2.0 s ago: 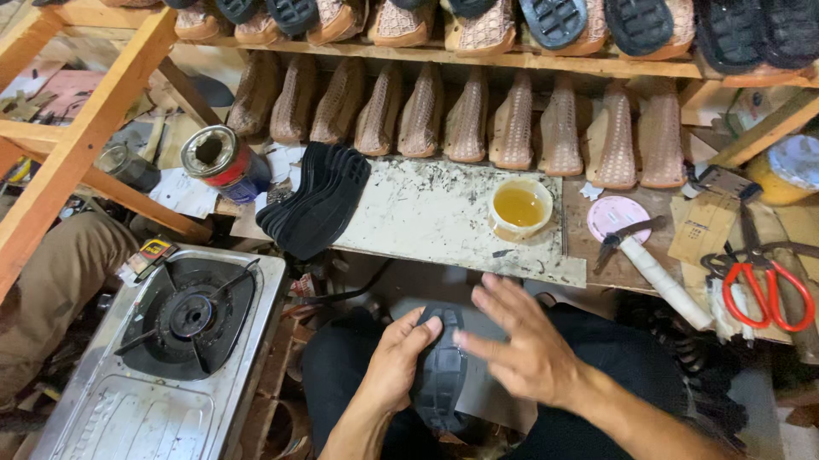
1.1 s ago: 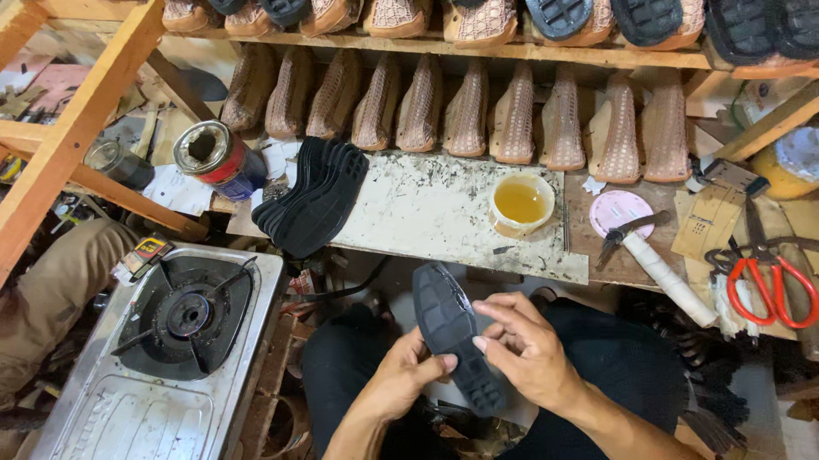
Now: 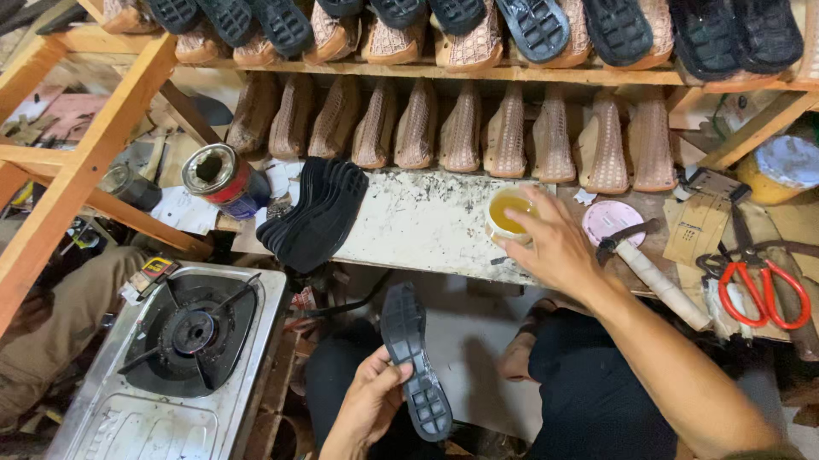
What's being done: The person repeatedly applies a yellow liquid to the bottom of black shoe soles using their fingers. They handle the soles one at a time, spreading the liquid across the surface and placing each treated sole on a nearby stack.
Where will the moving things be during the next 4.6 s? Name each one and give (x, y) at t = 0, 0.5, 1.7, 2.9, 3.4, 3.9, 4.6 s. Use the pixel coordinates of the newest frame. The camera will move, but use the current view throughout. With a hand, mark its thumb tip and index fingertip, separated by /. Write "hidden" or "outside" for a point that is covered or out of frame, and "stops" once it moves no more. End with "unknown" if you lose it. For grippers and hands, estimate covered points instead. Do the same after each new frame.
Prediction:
black shoe sole: (413, 362) (421, 357) (411, 368) (440, 368) stops
left hand: (411, 361)/(418, 347) (418, 373)/(425, 333) (388, 375)/(409, 342) (433, 366)/(435, 323) (433, 360)/(433, 319) (428, 366)/(431, 336) (436, 375)/(442, 332)
right hand: (500, 242)/(503, 209) (491, 326)/(486, 319) (501, 324)/(501, 260) (474, 343)/(455, 313) (475, 353)/(449, 358) (490, 244)/(501, 198) (487, 357)/(455, 351)

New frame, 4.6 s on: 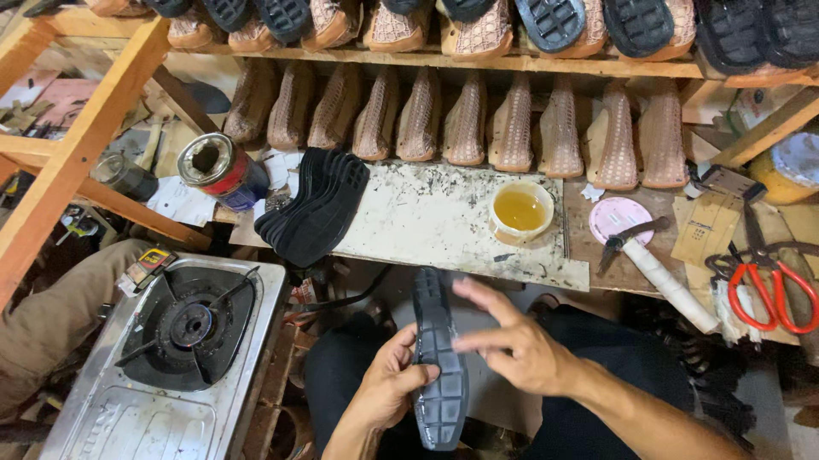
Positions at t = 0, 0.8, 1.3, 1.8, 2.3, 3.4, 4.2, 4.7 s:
black shoe sole: (436, 360) (420, 353) (426, 356) (428, 353) (418, 333) (417, 355) (416, 384) (421, 376)
left hand: (436, 372)/(442, 328) (423, 374)/(422, 325) (425, 377)/(427, 329) (425, 374)/(429, 326) (421, 351)/(419, 305) (383, 364)/(402, 343) (345, 364)/(422, 322) (347, 353)/(424, 309)
right hand: (488, 355)/(455, 349) (498, 230)/(505, 195) (507, 229)/(519, 183) (499, 270)/(508, 272) (484, 375)/(450, 377) (492, 341)/(473, 273) (513, 241)/(528, 226) (480, 323)/(474, 303)

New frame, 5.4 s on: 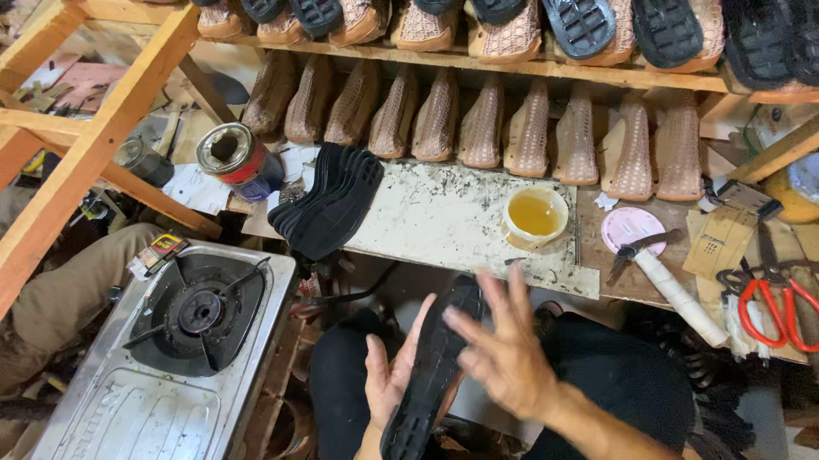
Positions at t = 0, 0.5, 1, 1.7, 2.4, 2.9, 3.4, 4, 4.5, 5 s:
black shoe sole: (433, 368) (424, 354) (411, 332) (417, 238) (287, 76) (263, 91) (269, 99) stops
black shoe sole: hidden hidden hidden hidden hidden hidden (349, 199) (349, 199) (340, 198) (362, 321)
left hand: (366, 333)/(439, 297) (362, 319)/(419, 282) (357, 327)/(374, 284) (346, 340)/(337, 319) (367, 324)/(357, 305) (372, 317)/(368, 305) (366, 327)/(363, 313) (364, 322)/(361, 312) (371, 318)/(365, 305) (377, 330)/(345, 289)
right hand: (464, 357)/(449, 324) (425, 452)/(415, 418) (433, 426)/(430, 365) (468, 306)/(464, 252) (270, 93)/(283, 56) (245, 132)/(240, 90) (345, 250)/(317, 228) (352, 251)/(305, 227) (329, 248)/(290, 207) (376, 324)/(351, 271)

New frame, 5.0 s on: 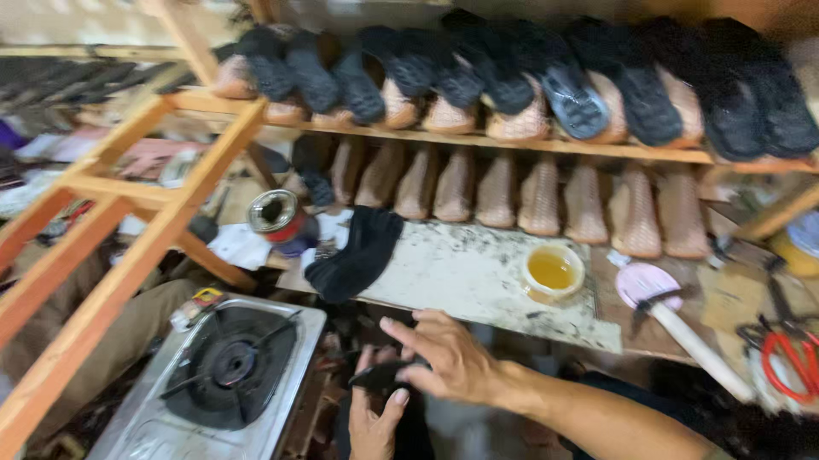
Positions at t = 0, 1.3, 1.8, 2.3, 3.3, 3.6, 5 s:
black shoe sole: (388, 376) (462, 430) (465, 422) (470, 403) (452, 396) (453, 375) (461, 424)
left hand: (404, 384)/(373, 342) (461, 396)/(478, 380) (458, 392)/(470, 373) (471, 421)/(476, 386) (456, 413)/(458, 380) (462, 390)/(462, 363) (459, 421)/(462, 390)
right hand: (405, 376)/(383, 322) (517, 405)/(486, 392) (514, 432)/(481, 423) (508, 413)/(488, 381) (514, 431)/(490, 440) (516, 421)/(490, 415) (548, 298)/(558, 289)

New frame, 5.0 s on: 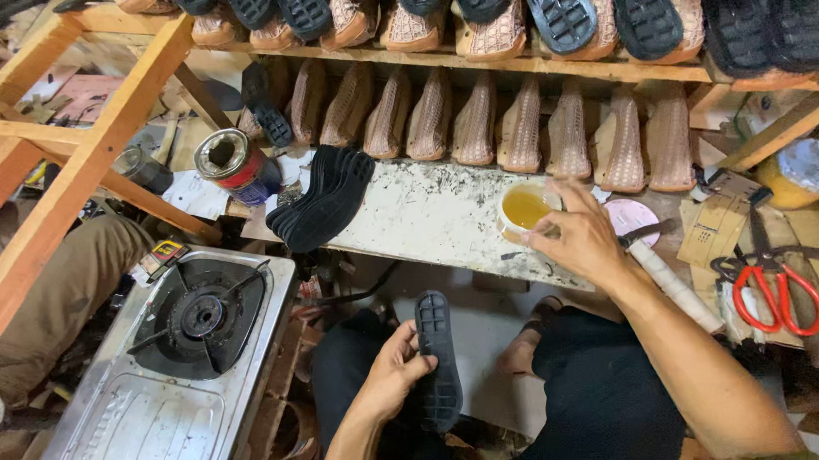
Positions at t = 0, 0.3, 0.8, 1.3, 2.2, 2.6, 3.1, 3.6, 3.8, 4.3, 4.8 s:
black shoe sole: (438, 360) (447, 359) (456, 373) (443, 342) (458, 362) (452, 343) (434, 319) (411, 302) (427, 317) (439, 389) (427, 362)
left hand: (434, 359)/(438, 330) (442, 352)/(450, 315) (452, 376)/(465, 333) (437, 338)/(438, 310) (454, 368)/(463, 330) (455, 370)/(451, 308) (443, 351)/(436, 296) (432, 331)/(406, 283) (446, 378)/(428, 323) (366, 345)/(433, 322) (398, 335)/(421, 296)
right hand: (524, 238)/(536, 228) (493, 333)/(475, 307) (505, 310)/(471, 295) (487, 372)/(470, 349) (498, 341)/(465, 327) (500, 351)/(467, 336) (491, 349)/(463, 343) (487, 365)/(476, 345) (487, 344)/(483, 280) (481, 251)/(489, 220) (487, 300)/(489, 290)

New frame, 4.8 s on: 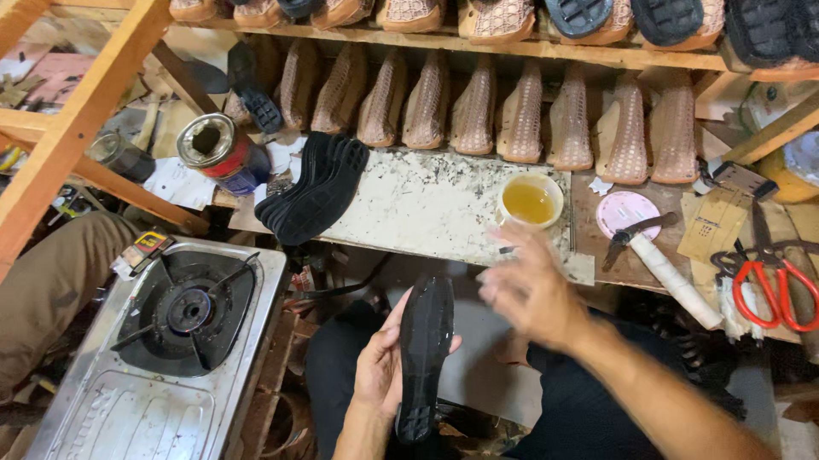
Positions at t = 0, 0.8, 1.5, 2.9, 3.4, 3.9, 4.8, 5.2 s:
black shoe sole: (424, 358) (426, 339) (397, 319) (295, 96) (296, 90) stops
black shoe sole: hidden hidden hidden hidden hidden (394, 181) (368, 313) (410, 345)
stack of black shoe soles: (314, 188) (314, 188) (314, 188) (314, 188) (320, 200) (390, 193) stops
left hand: (394, 330)/(418, 289) (395, 306)/(411, 270) (355, 300)/(361, 260) (340, 313)/(332, 289) (348, 314)/(346, 297) (349, 319)/(349, 303) (374, 307)/(379, 292) (394, 338)/(401, 317)
right hand: (485, 294)/(487, 284) (452, 401)/(430, 368) (433, 409)/(433, 346) (284, 131)/(274, 79) (345, 222)/(281, 196) (388, 225)/(360, 165) (404, 326)/(383, 278) (500, 227)/(519, 191)

